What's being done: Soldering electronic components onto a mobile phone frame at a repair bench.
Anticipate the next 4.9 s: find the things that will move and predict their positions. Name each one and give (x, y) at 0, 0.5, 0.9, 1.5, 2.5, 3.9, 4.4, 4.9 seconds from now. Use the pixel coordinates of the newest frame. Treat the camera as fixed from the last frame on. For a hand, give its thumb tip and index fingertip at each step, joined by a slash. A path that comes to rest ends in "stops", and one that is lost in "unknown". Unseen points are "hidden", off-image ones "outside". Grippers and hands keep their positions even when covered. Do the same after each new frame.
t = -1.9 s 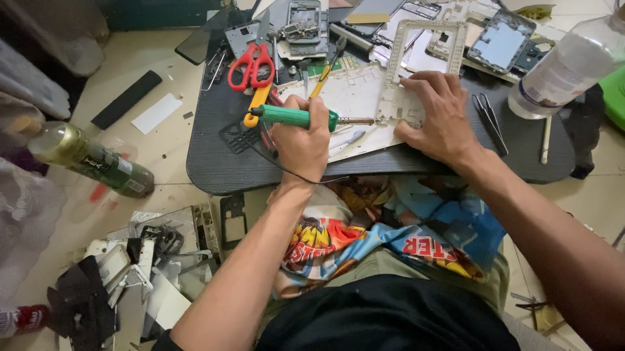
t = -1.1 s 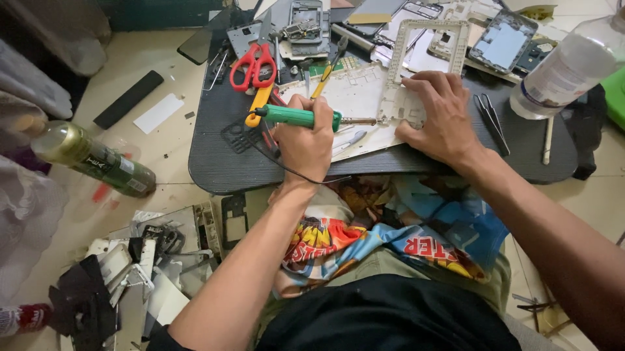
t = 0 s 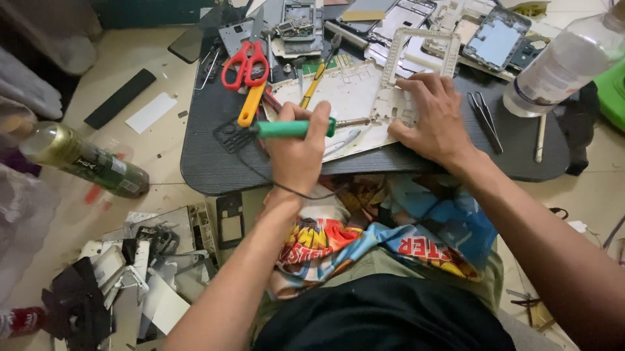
green soldering iron: (311, 128) (307, 95) (300, 103) (306, 104) (309, 105) (314, 145) (323, 132) (333, 140)
left hand: (333, 106)/(319, 127) (326, 66)/(313, 101) (311, 81)/(306, 107) (312, 83)/(309, 108) (313, 82)/(309, 110) (347, 131)/(324, 136) (338, 102)/(331, 125) (351, 109)/(335, 133)

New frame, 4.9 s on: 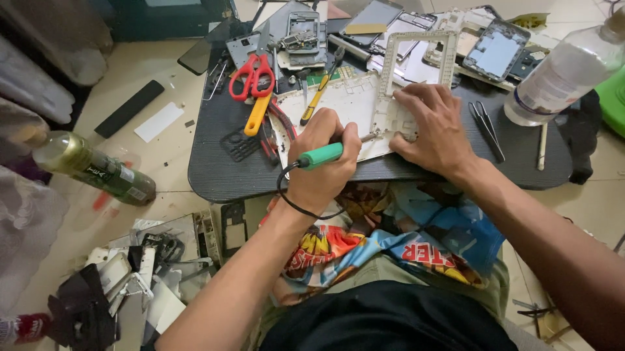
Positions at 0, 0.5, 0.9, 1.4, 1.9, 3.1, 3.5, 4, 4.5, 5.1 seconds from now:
green soldering iron: (335, 150) (332, 150) (310, 133) (306, 137) (310, 137) (282, 122) (280, 124) (281, 123) (276, 121) (302, 134)
white plastic phone frame: (413, 86) (415, 85) (412, 90) (417, 83) (409, 94) (408, 99) (408, 99) (408, 99) (408, 99) (409, 93)
silver tweezers: (340, 153) (340, 153) (340, 153) (340, 153) (340, 153) (340, 153) (317, 165) (314, 161) (321, 142) (409, 103)
left hand: (351, 120)/(337, 143) (347, 120)/(335, 143) (321, 109)/(317, 131) (325, 109)/(316, 134) (326, 112)/(319, 134) (275, 92)/(281, 122) (269, 94)/(278, 120) (269, 93)/(281, 121) (258, 91)/(273, 119) (311, 102)/(308, 130)
right hand: (396, 137)/(393, 92) (397, 135)/(393, 90) (396, 136)/(393, 93) (397, 133)/(393, 90) (392, 128)/(392, 95) (346, 158)/(334, 154) (319, 166)/(322, 163) (316, 165)/(321, 156) (332, 147)/(339, 137) (416, 86)/(407, 96)

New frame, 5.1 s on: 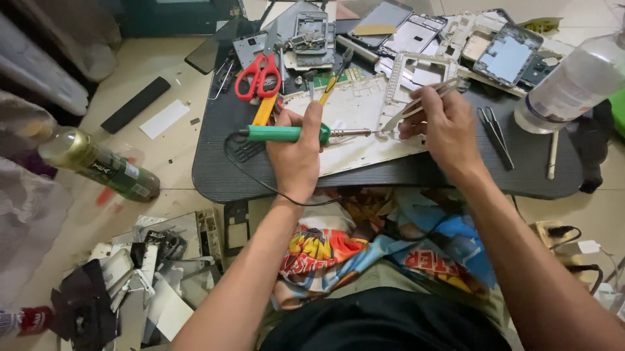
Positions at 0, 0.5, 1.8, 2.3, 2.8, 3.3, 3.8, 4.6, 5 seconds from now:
green soldering iron: (308, 135) (310, 135) (314, 139) (315, 140) (312, 140) (308, 140) (312, 143) (309, 138) (327, 165)
silver tweezers: (418, 105) (418, 109) (411, 108) (422, 109) (415, 111) (413, 110) (413, 110) (415, 109) (439, 88)
left hand: (318, 103)/(313, 131) (320, 104)/(316, 131) (324, 113)/(319, 138) (333, 117)/(325, 137) (324, 114)/(320, 137) (320, 112)/(315, 136) (322, 116)/(318, 141) (320, 108)/(310, 132) (361, 149)/(335, 156)
right hand: (425, 88)/(416, 98) (413, 95)/(411, 103) (403, 98)/(401, 99) (417, 95)/(416, 95) (405, 97)/(405, 98) (403, 99)/(405, 99) (402, 99)/(404, 100) (406, 97)/(407, 97) (429, 83)/(428, 65)

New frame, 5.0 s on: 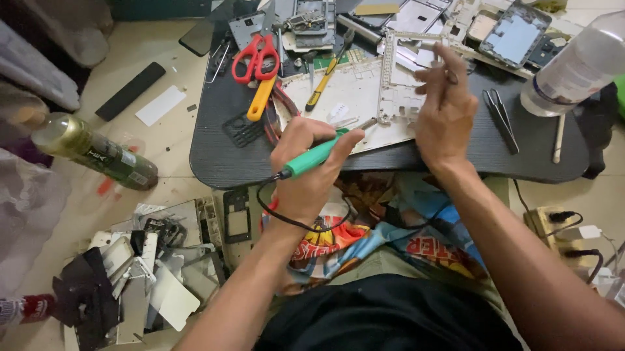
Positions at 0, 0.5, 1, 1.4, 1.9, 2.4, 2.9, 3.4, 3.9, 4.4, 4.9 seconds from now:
green soldering iron: (327, 150) (335, 155) (353, 165) (363, 172) (370, 177) (371, 172) (365, 169) (367, 171) (366, 167) (360, 165) (356, 165)
white plastic phone frame: (411, 78) (414, 81) (428, 74) (432, 70) (432, 74) (434, 74) (433, 74) (434, 74) (434, 74) (433, 73) (434, 69)
silver tweezers: (444, 70) (451, 95) (462, 92) (462, 91) (461, 93) (463, 93) (461, 93) (461, 93) (461, 94) (461, 93) (463, 88)
left hand: (362, 134)/(336, 141) (364, 138)/(343, 144) (377, 152)/(354, 163) (379, 149)/(361, 168) (386, 154)/(366, 175) (395, 162)/(369, 174) (377, 154)/(365, 169) (377, 154)/(367, 172) (375, 150)/(365, 165) (370, 148)/(362, 165) (365, 149)/(358, 164)
right hand: (433, 65)/(433, 46) (422, 88)/(456, 81) (439, 80)/(463, 88) (440, 82)/(463, 86) (444, 84)/(464, 86) (442, 83)/(464, 87) (444, 81)/(464, 86) (443, 82)/(463, 87) (442, 82)/(464, 88) (447, 81)/(465, 83) (437, 78)/(465, 83)

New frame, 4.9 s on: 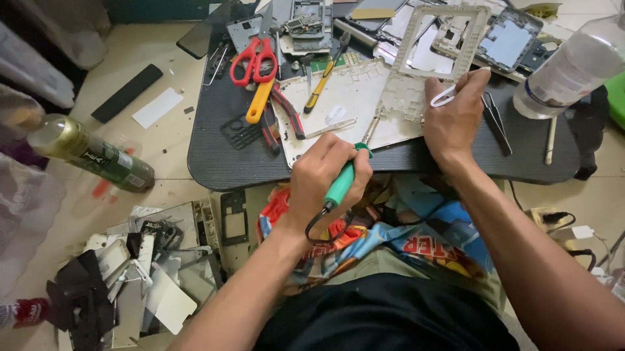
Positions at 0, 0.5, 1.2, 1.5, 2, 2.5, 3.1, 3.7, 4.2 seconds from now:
green soldering iron: (353, 163) (357, 163) (354, 157) (353, 158) (352, 156) (350, 153) (349, 152) (348, 150) (348, 147)
left hand: (362, 147)/(355, 162) (364, 151)/(356, 161) (362, 145)/(353, 154) (359, 144)/(352, 155) (359, 144)/(353, 151) (356, 140)/(351, 148) (355, 137)/(348, 149) (352, 136)/(344, 150) (353, 134)/(343, 145)
right hand: (432, 78)/(459, 83) (428, 76)/(454, 79) (423, 79)/(450, 79) (423, 81)/(450, 81) stops

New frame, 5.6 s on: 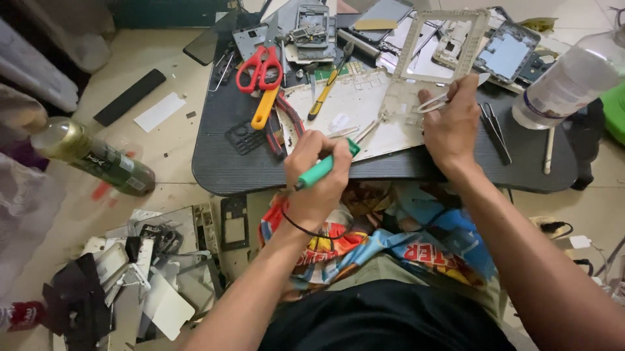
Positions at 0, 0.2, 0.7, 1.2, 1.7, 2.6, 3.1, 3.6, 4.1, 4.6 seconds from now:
green soldering iron: (337, 156) (333, 156) (327, 147) (321, 141) (313, 131) (309, 125) (314, 124) (322, 126) (324, 122) (324, 130)
left hand: (342, 137)/(335, 158) (340, 134)/(336, 154) (339, 123)/(332, 142) (326, 124)/(321, 141) (315, 111)/(315, 132) (305, 103)/(306, 124) (313, 105)/(310, 127) (333, 111)/(325, 130) (334, 108)/(324, 125) (329, 116)/(321, 132)

